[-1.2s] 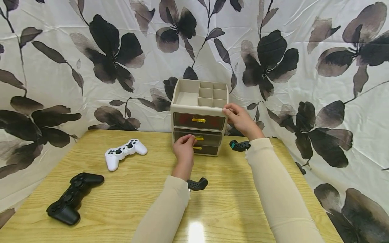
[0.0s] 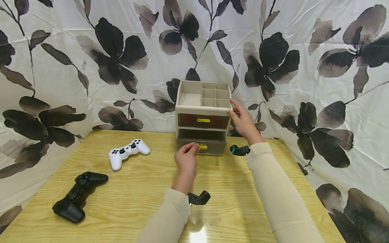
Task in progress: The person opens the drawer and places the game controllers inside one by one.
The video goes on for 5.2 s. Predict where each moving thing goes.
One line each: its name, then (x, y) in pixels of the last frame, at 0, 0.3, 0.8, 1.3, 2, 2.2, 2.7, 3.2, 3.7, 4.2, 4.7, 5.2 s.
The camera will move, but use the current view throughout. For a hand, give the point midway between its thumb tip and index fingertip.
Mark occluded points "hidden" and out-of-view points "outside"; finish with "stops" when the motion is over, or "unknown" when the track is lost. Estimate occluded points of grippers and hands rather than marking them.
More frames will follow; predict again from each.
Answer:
left hand: (192, 142) (193, 144) (194, 146) (193, 147) (180, 152) (175, 153) (166, 155) (151, 159) (136, 163) (120, 167) (107, 169) (92, 173)

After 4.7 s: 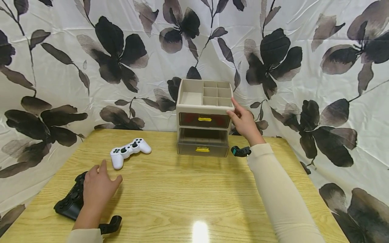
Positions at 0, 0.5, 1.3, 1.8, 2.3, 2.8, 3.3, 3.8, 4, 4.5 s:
black game controller: (77, 193) (77, 193) (79, 193) (79, 192) (85, 184) (94, 175) (106, 165) (122, 155) (127, 152) (142, 142)
left hand: (108, 168) (93, 172) (82, 186) (81, 185) (88, 178) (95, 169) (106, 160) (123, 149) (128, 146) (142, 137)

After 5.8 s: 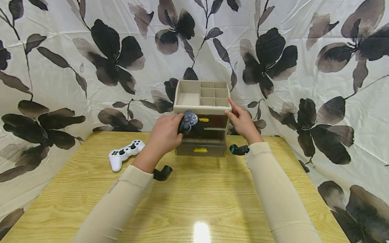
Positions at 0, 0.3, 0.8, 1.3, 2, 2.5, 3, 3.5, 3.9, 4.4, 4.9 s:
black game controller: (177, 128) (185, 126) (194, 126) (201, 128) (204, 132) (203, 133) (202, 136) (201, 141) stops
left hand: (176, 124) (185, 122) (195, 122) (202, 126) (203, 131) (203, 133) (202, 136) (201, 140) (200, 141) (198, 140) (195, 137)

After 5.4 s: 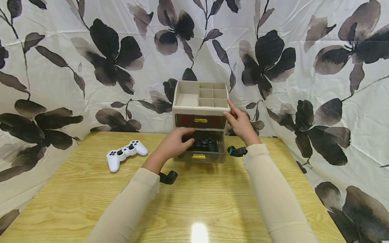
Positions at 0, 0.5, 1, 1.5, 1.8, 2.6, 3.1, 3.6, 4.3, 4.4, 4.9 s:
translucent gray drawer with gold handle: (199, 156) (199, 156) (199, 156) (199, 156) (199, 156) (199, 156) (199, 156) (198, 156) (198, 151) (198, 150) (201, 146)
left hand: (189, 135) (188, 139) (187, 146) (186, 152) (185, 154) (188, 157) (189, 155) (188, 153) (189, 146) (189, 146) (192, 142)

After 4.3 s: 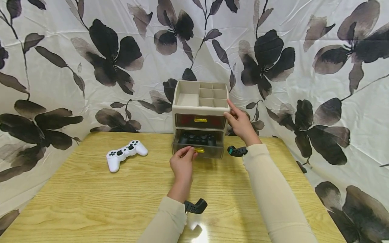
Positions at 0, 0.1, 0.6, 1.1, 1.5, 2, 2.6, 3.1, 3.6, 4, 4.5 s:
translucent gray drawer with gold handle: (198, 151) (198, 150) (201, 146) (200, 141) (200, 138) stops
left hand: (188, 146) (189, 146) (191, 142) (191, 137) (191, 134) (191, 133) (189, 133) (187, 136) (184, 139) (183, 141) (185, 145)
right hand: (220, 105) (220, 105) (218, 110) stops

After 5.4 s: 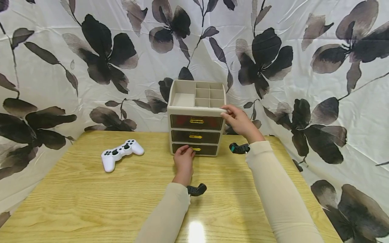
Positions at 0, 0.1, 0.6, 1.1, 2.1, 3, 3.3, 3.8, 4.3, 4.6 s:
translucent gray drawer with gold handle: (194, 149) (195, 149) (195, 149) (194, 151) (194, 160) (194, 166) (194, 169) (193, 171) stops
left hand: (186, 146) (186, 146) (186, 145) (186, 148) (186, 155) (185, 163) (184, 164) (184, 167) (183, 169) (179, 170)

